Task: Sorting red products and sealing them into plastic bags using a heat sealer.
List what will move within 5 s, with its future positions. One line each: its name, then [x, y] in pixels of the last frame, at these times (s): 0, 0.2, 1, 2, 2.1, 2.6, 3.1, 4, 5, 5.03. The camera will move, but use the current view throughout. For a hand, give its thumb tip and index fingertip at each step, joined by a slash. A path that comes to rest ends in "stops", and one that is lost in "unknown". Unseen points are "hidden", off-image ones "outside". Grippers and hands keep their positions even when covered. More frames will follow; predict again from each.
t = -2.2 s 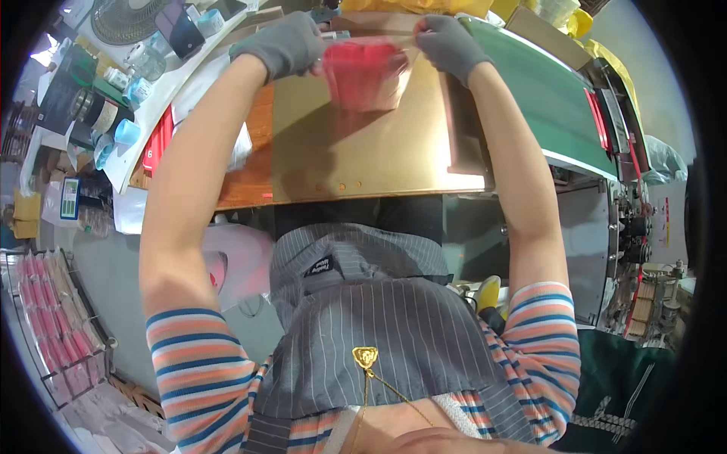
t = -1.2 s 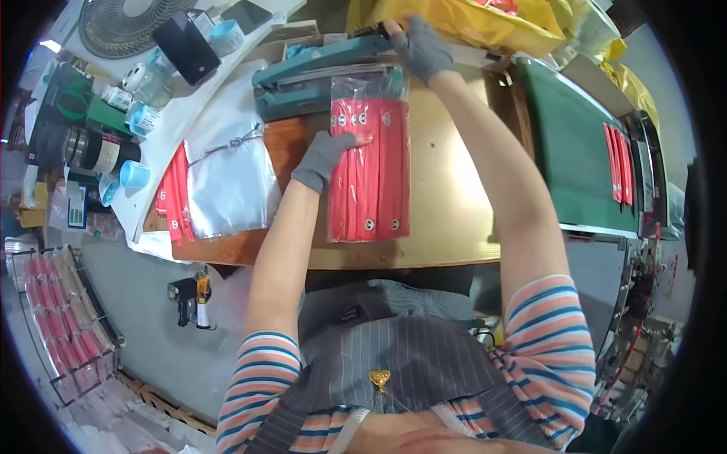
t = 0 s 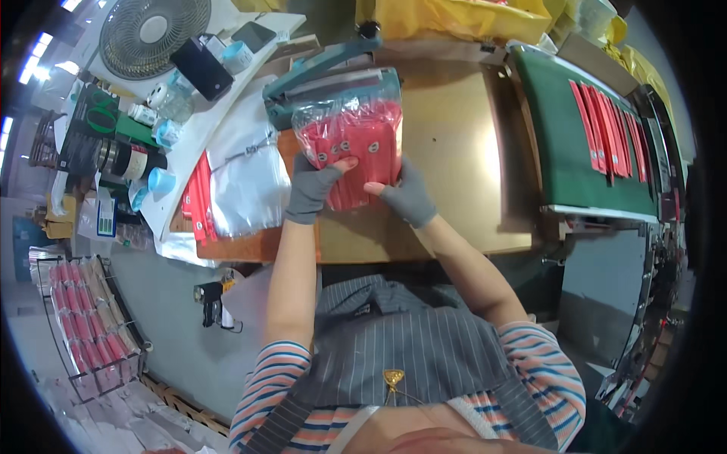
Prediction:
clear pack of red sleeves: [353, 150] [343, 147] [342, 171] [310, 174] stops
left hand: [353, 160]/[343, 136] [350, 199]/[343, 183] [338, 154]/[345, 163] [377, 144]/[352, 129] [367, 142]/[343, 128] [374, 145]/[351, 129] [376, 147]/[353, 130] stops
right hand: [369, 186]/[380, 149] [364, 197]/[376, 169] [387, 186]/[389, 164] [412, 217]/[422, 191] stops

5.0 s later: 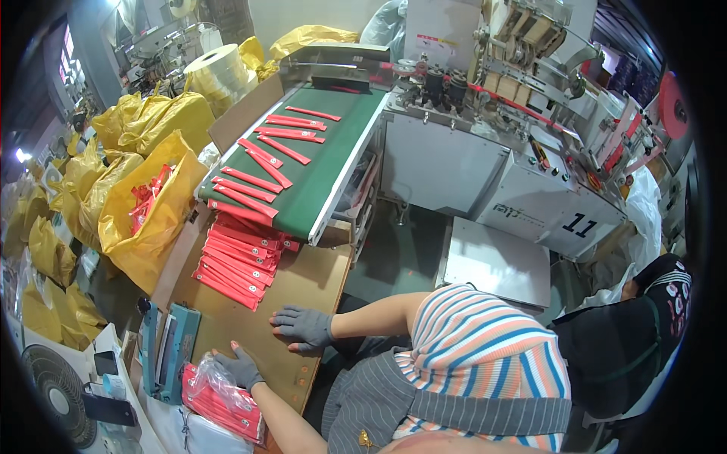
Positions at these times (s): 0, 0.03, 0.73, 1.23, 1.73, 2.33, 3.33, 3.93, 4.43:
bundle of red paper sleeves: [241, 261] [241, 261] [241, 261] [241, 261] [248, 288] [224, 330] [313, 381] [265, 346] [220, 320]
small clear plastic bag: [220, 385] [220, 385] [220, 385] [207, 353] [212, 321] [188, 371] [230, 381] [254, 358] [214, 332]
left hand: [231, 344]/[211, 352] [231, 344]/[211, 352] [236, 349]/[214, 356] [217, 315]/[209, 324] [215, 279]/[213, 286] [251, 347]/[207, 332] [266, 391]/[265, 391] [220, 346]/[211, 348] [171, 336]/[182, 343]
right hand: [292, 348]/[276, 331] [292, 348]/[277, 331] [284, 334]/[269, 315] [237, 197]/[244, 172] [219, 278]/[233, 262] [240, 354]/[191, 312] [257, 352]/[249, 366] [237, 319]/[234, 309] [197, 255]/[198, 256]

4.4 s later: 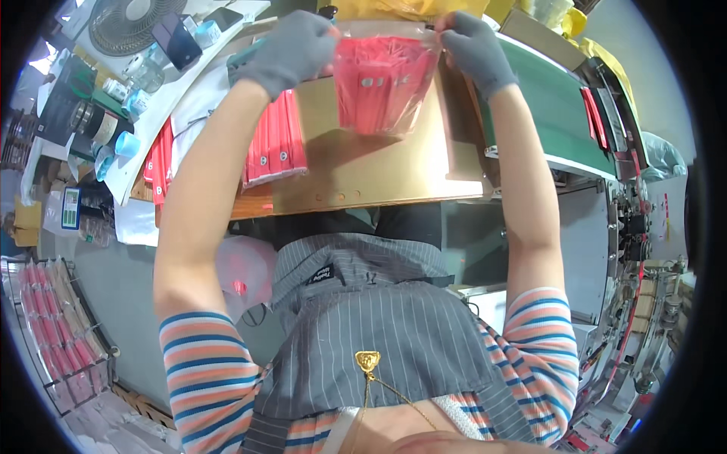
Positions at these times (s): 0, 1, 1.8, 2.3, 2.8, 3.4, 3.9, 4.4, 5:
clear pack of red sleeves: [275, 138] [275, 138] [275, 138] [276, 133] [330, 172] [169, 295] [252, 286] hidden hidden
bundle of red paper sleeves: [382, 85] [311, 123] [282, 123] [350, 124] [331, 155] [165, 276] [251, 279] hidden hidden
small clear plastic bag: [383, 79] [309, 114] [282, 121] [350, 118] [328, 158] [168, 271] [248, 281] hidden hidden
teal heat sealer: [248, 59] [270, 51] [280, 59] [290, 57] stops
large translucent plastic bag: [244, 275] [244, 275] [244, 275] [244, 275] [244, 275] [239, 286] [237, 290] [197, 303] [194, 303]
left hand: [335, 41]/[331, 57] [302, 91]/[303, 91] [266, 94]/[269, 97] [267, 113]/[251, 112] [315, 155]/[321, 157] [184, 321]/[183, 318] [214, 342]/[211, 336] [163, 359]/[168, 353] [154, 349]/[171, 358]
right hand: [435, 38]/[431, 39] outside/[309, 0] [321, 31]/[332, 28] [362, 126]/[356, 121] [362, 147]/[345, 154] [164, 244]/[157, 237] [255, 268]/[239, 273] [199, 241]/[189, 239] [185, 270]/[180, 268]

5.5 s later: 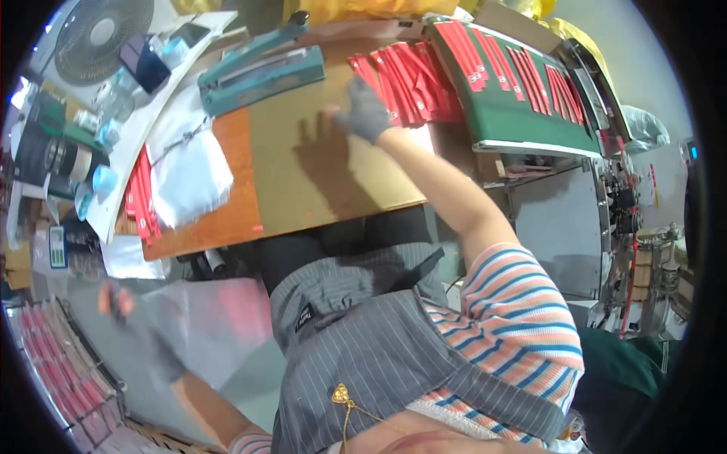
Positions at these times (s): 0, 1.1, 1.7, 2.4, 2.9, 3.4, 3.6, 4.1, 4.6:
bundle of red paper sleeves: [407, 85] [407, 85] [407, 85] [407, 85] [407, 85] [407, 85] [407, 85] [407, 85] [367, 82]
left hand: [128, 307]/[116, 295] [350, 104]/[327, 90] [342, 101]/[330, 89] unknown
right hand: [322, 117]/[338, 84] [414, 173]/[427, 156] [439, 12]/[442, 12] [412, 20]/[408, 20] [409, 27]/[405, 26] [414, 25]/[412, 21] [415, 29]/[413, 23] [429, 33]/[427, 21] [407, 71]/[438, 52]

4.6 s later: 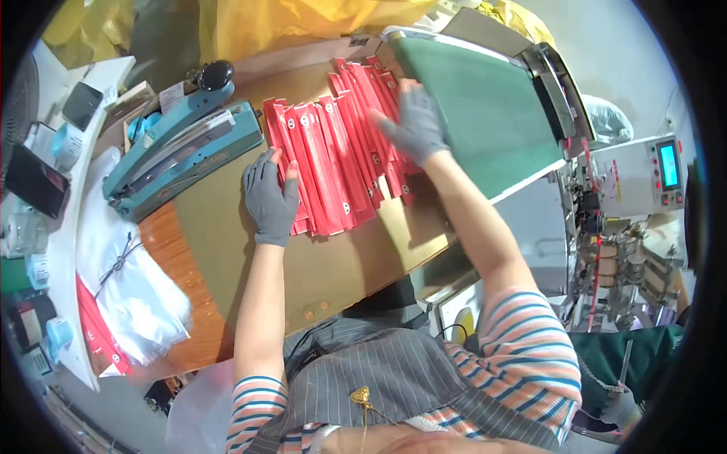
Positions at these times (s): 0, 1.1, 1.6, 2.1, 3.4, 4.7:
bundle of red paper sleeves: [338, 150] [341, 201] [349, 352] [334, 346] [332, 331] [259, 296]
small clear plastic bag: hidden hidden hidden hidden [324, 320] [263, 300]
left hand: [296, 166]/[279, 151] [346, 242]/[311, 166] [285, 308]/[271, 296] [111, 294]/[111, 295] [340, 352]/[327, 362] [198, 260]/[187, 256]
right hand: [379, 110]/[416, 80] [360, 265]/[346, 139] [314, 293]/[293, 297] [286, 302]/[251, 277] [362, 333]/[333, 321] [253, 255]/[246, 226]

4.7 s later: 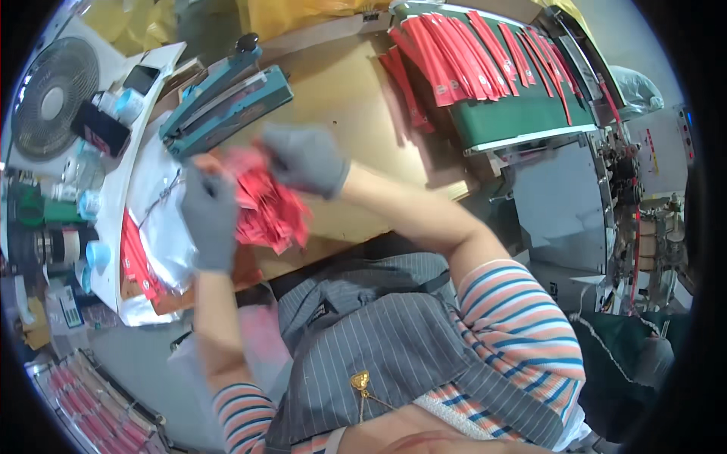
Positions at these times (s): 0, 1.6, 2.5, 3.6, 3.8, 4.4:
teal heat sealer: [224, 106] [201, 104] [214, 106] stops
bundle of red paper sleeves: [261, 202] [226, 165] [227, 178] [224, 195] stops
small clear plastic bag: [259, 195] [225, 160] [226, 173] [223, 192] stops
bundle of red paper sleeves: [406, 89] [406, 89] [406, 89] [406, 89] [368, 92] [349, 112]
left hand: [219, 176]/[210, 173] [220, 142]/[223, 140] [217, 153]/[214, 147] [293, 162]/[272, 153] [248, 188]/[194, 197] [313, 124]/[275, 114]
right hand: [262, 171]/[256, 147] [203, 45]/[220, 33] [296, 153]/[310, 111] [403, 130]/[409, 112] [356, 86]/[377, 53] [348, 79]/[372, 68]

